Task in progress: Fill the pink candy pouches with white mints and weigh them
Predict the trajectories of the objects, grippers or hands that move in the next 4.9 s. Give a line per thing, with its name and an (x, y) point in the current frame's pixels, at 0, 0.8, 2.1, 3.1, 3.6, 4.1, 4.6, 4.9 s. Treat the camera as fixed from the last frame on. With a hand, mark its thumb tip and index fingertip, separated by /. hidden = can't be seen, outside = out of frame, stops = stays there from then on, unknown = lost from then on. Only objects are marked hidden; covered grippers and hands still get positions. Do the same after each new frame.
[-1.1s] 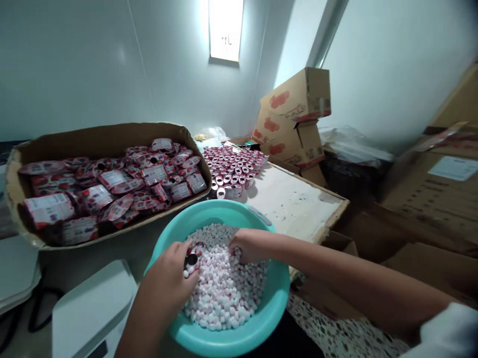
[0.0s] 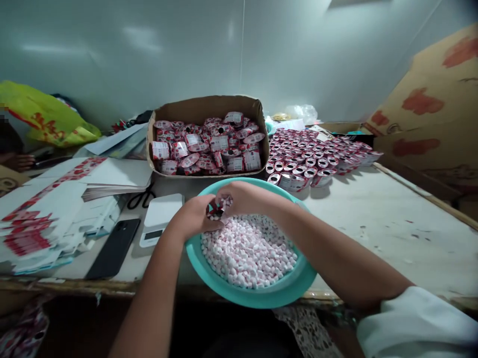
pink candy pouch: (217, 208) (211, 208) (223, 213) (208, 193) (158, 200) stops
left hand: (224, 223)/(219, 211) (224, 220)/(216, 209) (214, 216)/(217, 218) (214, 199)/(208, 183) (165, 204)/(153, 195) (138, 190)/(131, 188) (138, 191)/(137, 189) (139, 191)/(139, 190)
right hand: (225, 217)/(216, 206) (222, 217)/(223, 215) (233, 225)/(219, 210) (218, 199)/(212, 181) (239, 252)/(220, 217) (237, 248)/(219, 228) (234, 251)/(219, 228) (236, 244)/(221, 229)

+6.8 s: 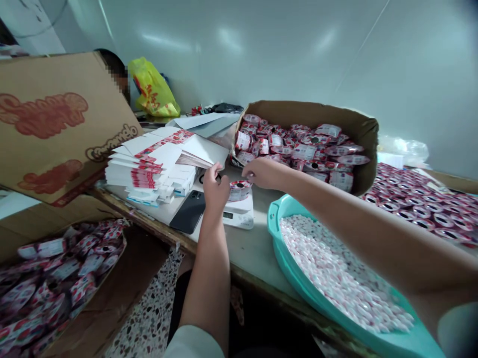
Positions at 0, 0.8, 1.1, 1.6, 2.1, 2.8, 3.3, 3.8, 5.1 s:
left hand: (223, 177)/(220, 163) (211, 174)/(207, 165) (213, 174)/(211, 165) (215, 175)/(203, 162) (217, 175)/(208, 162) (214, 167)/(212, 165) (217, 166)/(216, 167) (253, 187)/(244, 176) (321, 171)/(315, 160)

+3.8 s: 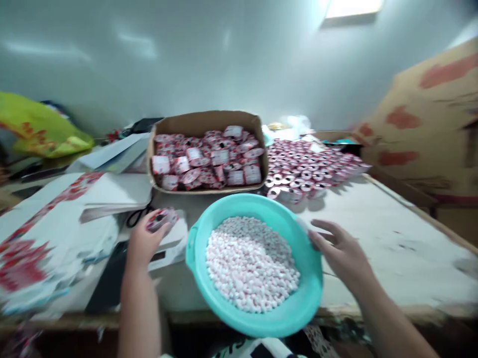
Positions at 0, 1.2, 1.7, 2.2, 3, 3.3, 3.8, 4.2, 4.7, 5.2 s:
pink candy pouch: (220, 174) (223, 172) (226, 208) (233, 226) (232, 228) (233, 226) (233, 230) (233, 231) (234, 224) (234, 226)
left hand: (171, 222)/(162, 211) (231, 176)/(224, 169) (224, 194)/(228, 192) (228, 235)/(235, 215) (231, 237)/(242, 225) (228, 234)/(241, 220) (226, 236)/(241, 224) (230, 238)/(244, 226) (228, 232)/(239, 220) (225, 234)/(238, 222)
right hand: (313, 230)/(314, 223) (309, 201)/(324, 190) (258, 262)/(251, 217) (257, 309)/(233, 261) (240, 236)/(234, 214) (267, 302)/(246, 241) (256, 298)/(240, 272) (241, 237)/(236, 230) (262, 296)/(247, 239) (252, 299)/(233, 283)

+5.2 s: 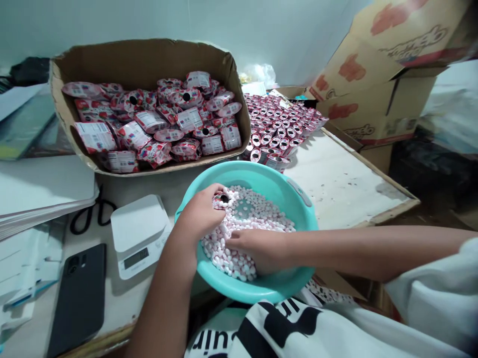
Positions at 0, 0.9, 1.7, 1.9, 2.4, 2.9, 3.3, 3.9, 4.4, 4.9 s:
pink candy pouch: (223, 201) (224, 200) (224, 207) (223, 206) (224, 203) (223, 207) (223, 207) (223, 204) (222, 198) (131, 216)
left hand: (218, 213)/(230, 196) (223, 211)/(234, 193) (224, 218)/(240, 201) (227, 215)/(241, 196) (220, 213)/(234, 196) (226, 217)/(242, 198) (222, 214)/(238, 197) (224, 214)/(238, 197) (220, 212)/(230, 193) (127, 203)/(106, 188)
right hand: (256, 266)/(234, 257) (262, 247)/(235, 203) (250, 219)/(234, 213) (248, 211)/(228, 189) (258, 269)/(232, 249) (243, 215)/(230, 206) (257, 221)/(240, 218) (256, 223)/(250, 218) (251, 224)/(254, 220) (248, 214)/(266, 223)

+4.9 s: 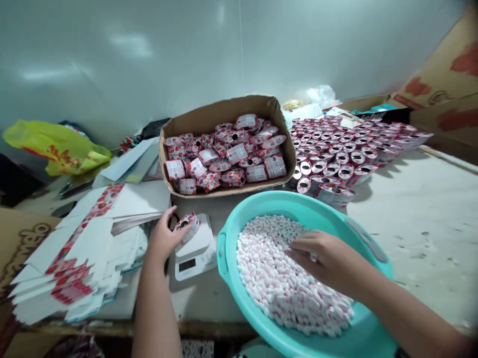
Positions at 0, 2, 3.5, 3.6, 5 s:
pink candy pouch: hidden (261, 263) (249, 232) (252, 234) (256, 232)
left hand: (187, 217)/(176, 204) (262, 269)/(267, 244) (252, 242)/(252, 220) (253, 243)/(254, 223) (254, 245)/(257, 225)

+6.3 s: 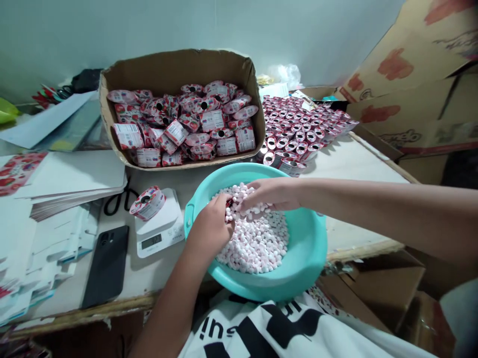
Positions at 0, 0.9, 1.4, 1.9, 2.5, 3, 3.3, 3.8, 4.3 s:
left hand: (227, 220)/(235, 202) (225, 211)/(225, 193) (223, 214)/(226, 196) (224, 215)/(230, 206) (224, 213)/(229, 192) (225, 213)/(229, 194) (226, 214)/(232, 201) (224, 214)/(229, 196) (225, 217)/(232, 200)
right hand: (237, 213)/(239, 212) (247, 257)/(232, 216) (254, 266)/(239, 255) (235, 213)/(222, 201) (262, 270)/(229, 226) (254, 263)/(242, 254) (243, 210)/(231, 207) (260, 269)/(237, 233) (247, 233)/(244, 232)

